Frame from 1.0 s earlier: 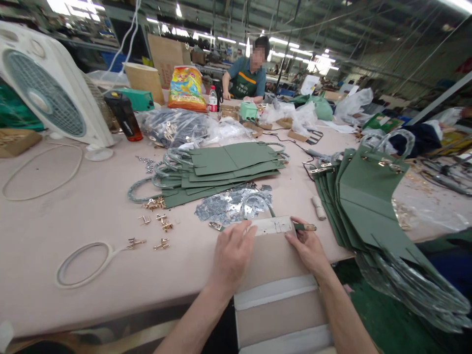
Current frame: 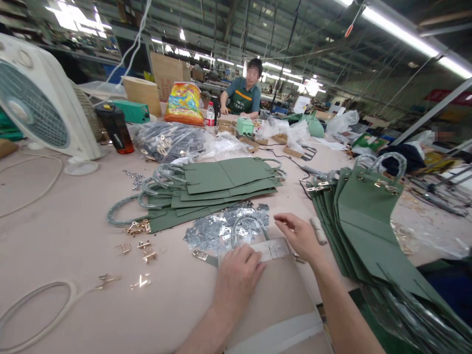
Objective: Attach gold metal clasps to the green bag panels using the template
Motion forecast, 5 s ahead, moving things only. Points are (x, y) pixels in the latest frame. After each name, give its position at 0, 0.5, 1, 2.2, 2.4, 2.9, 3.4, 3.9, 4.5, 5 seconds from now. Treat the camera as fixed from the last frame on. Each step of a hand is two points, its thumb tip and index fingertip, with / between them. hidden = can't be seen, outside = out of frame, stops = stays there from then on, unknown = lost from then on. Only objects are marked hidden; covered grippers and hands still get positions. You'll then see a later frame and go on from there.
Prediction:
green bag panel with beige lining: (271, 313) (269, 310) (273, 323) (279, 311) (279, 312) (278, 312) (279, 313) (275, 320) (279, 309) (271, 313)
small silver backing plate: hidden hidden (263, 223) (288, 243) (288, 244) (282, 247) (280, 245) (278, 253) stops
left hand: (261, 265)/(260, 259) (259, 266)/(259, 259) (261, 267)/(260, 259) (284, 253)/(278, 249) (284, 252)/(279, 249) (287, 256)/(275, 245) (285, 256)/(277, 245) (272, 272)/(266, 257) (268, 283)/(264, 265) (266, 283)/(261, 266)
right hand: (278, 223)/(274, 220) (255, 229)/(257, 225) (259, 223)/(263, 225) (289, 242)/(285, 238) (289, 242)/(285, 238) (284, 247)/(280, 243) (280, 247)/(278, 242) (280, 249)/(278, 246) (266, 224)/(263, 221) (209, 241)/(208, 233)

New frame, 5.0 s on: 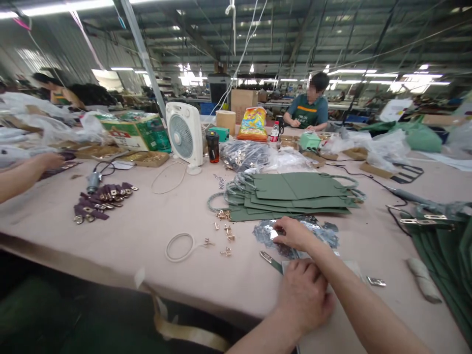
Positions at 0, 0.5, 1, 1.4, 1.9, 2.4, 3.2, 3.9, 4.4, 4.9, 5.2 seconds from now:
green bag panel with beige lining: (343, 329) (340, 331) (352, 345) (349, 346) (348, 343) (347, 344) (338, 345) (343, 347) (341, 326) (344, 330) (346, 342)
small silver backing plate: hidden (276, 222) (310, 215) (332, 265) (325, 266) (322, 270) (326, 279) (322, 274) (328, 278) stops
small silver backing plate: hidden hidden hidden hidden hidden hidden hidden hidden hidden (331, 241) (349, 233)
left hand: (337, 298)/(330, 279) (335, 296)/(331, 278) (326, 289)/(323, 270) (335, 291)/(327, 270) (335, 290)/(326, 267) (318, 261)/(320, 268) (327, 265)/(320, 269) (322, 262)/(319, 268) (323, 260)/(323, 267) (323, 261)/(324, 266) (324, 263)/(325, 263)
right hand: (276, 239)/(275, 232) (278, 224)/(275, 226) (314, 218)/(307, 215) (342, 270)/(334, 266) (331, 269)/(325, 270) (330, 271)/(325, 275) (343, 290)/(327, 284) (330, 276)/(324, 272) (353, 255)/(347, 252) (329, 240)/(331, 242) (346, 233)/(347, 233)

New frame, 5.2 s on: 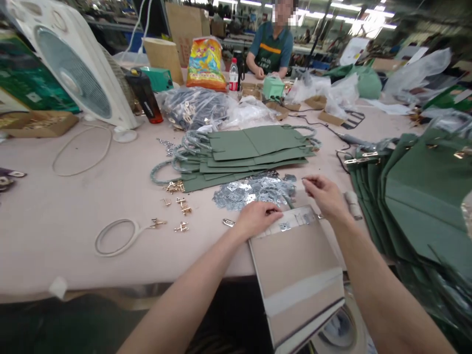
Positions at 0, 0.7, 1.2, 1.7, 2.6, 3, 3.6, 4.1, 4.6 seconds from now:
green bag panel with beige lining: (295, 273) (286, 284) (283, 283) (283, 284) (283, 288) (293, 283) (298, 281) (301, 277) (301, 277)
small silver backing plate: (303, 182) (272, 222) (264, 226) (265, 227) (255, 231) (258, 226) stops
left hand: (280, 215)/(281, 214) (264, 241)/(260, 227) (262, 236)/(260, 237) (262, 238)/(259, 235) (262, 241)/(258, 227) (257, 243)/(259, 230) (307, 240)/(312, 225) (311, 241)/(311, 224) (313, 238)/(310, 221)
right hand: (301, 182)/(302, 182) (272, 223)/(272, 218) (262, 225)/(264, 224) (263, 225)/(265, 224) (258, 230)/(257, 227) (325, 233)/(324, 225) (315, 241)/(311, 229) (344, 200)/(350, 194) (368, 190)/(354, 187)

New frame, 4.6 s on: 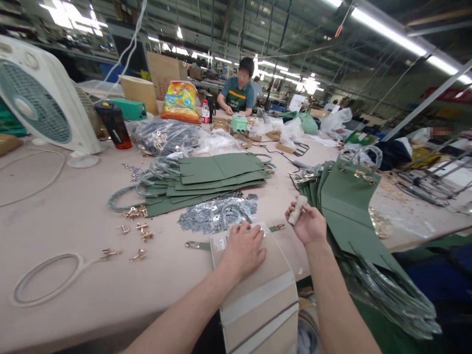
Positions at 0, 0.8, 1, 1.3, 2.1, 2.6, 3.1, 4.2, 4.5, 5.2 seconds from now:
green bag panel with beige lining: (258, 288) (251, 289) (250, 287) (252, 287) (248, 240) (255, 283) (255, 288) (258, 294) (257, 291) (252, 290)
tape-wrapped hand tool: (297, 209) (276, 232) (270, 228) (268, 223) (268, 220) (283, 217) (266, 217) (277, 217) (270, 222) (291, 257)
left hand: (267, 249)/(265, 234) (266, 248)/(262, 236) (266, 248)/(261, 236) (265, 248)/(257, 225) (266, 246)/(264, 226) (267, 243)/(259, 228) (267, 241)/(259, 228) (267, 241)/(258, 229) (267, 241)/(257, 229) (248, 235)/(251, 220)
right hand: (302, 203)/(294, 202) (292, 219)/(283, 229) (281, 215)/(272, 225) (277, 208)/(270, 218) (280, 195)/(274, 204) (292, 193)/(285, 204) (267, 194)/(266, 204) (284, 202)/(279, 214) (279, 203)/(277, 216) (307, 237)/(303, 250)

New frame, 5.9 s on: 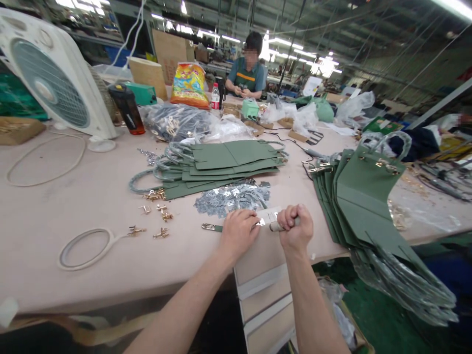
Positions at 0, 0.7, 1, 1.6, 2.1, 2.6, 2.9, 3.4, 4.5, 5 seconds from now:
green bag panel with beige lining: (264, 273) (257, 270) (256, 267) (257, 269) (261, 270) (260, 272) (260, 269) (260, 271) (260, 274) (256, 274)
tape-wrapped hand tool: (285, 224) (272, 222) (270, 224) (255, 210) (265, 209) (260, 212) (264, 211) (264, 215) (272, 226) (267, 227)
left hand: (259, 226)/(261, 223) (257, 224)/(261, 221) (256, 223)/(259, 220) (254, 226)/(256, 220) (260, 229)/(258, 215) (258, 226)/(257, 217) (262, 232)/(257, 217) (262, 233)/(258, 218) (250, 223)/(256, 215) (248, 223)/(258, 217)
right hand: (300, 206)/(294, 219) (290, 212)/(283, 223) (288, 214)/(281, 225) (250, 199)/(253, 213) (268, 184)/(269, 198) (261, 191)/(263, 207) (270, 192)/(269, 207) (269, 197)/(271, 213) (288, 206)/(280, 220) (285, 211)/(277, 225)

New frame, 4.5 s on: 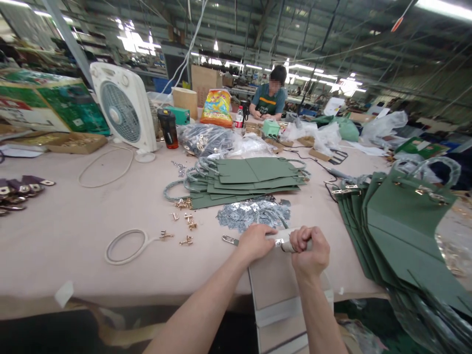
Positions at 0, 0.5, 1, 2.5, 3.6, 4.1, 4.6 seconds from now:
tape-wrapped hand tool: (296, 246) (292, 247) (292, 248) (294, 248) (295, 246) (286, 239) (292, 230)
left hand: (271, 240)/(277, 232) (269, 240)/(279, 234) (271, 242)/(278, 238) (274, 236)/(277, 237) (280, 233)/(277, 236) stops
right hand: (314, 227)/(305, 240) (311, 233)/(302, 246) (310, 235)/(300, 247) (322, 245)/(304, 250) (321, 244)/(304, 249) (299, 230)/(289, 238) (302, 211)/(295, 223)

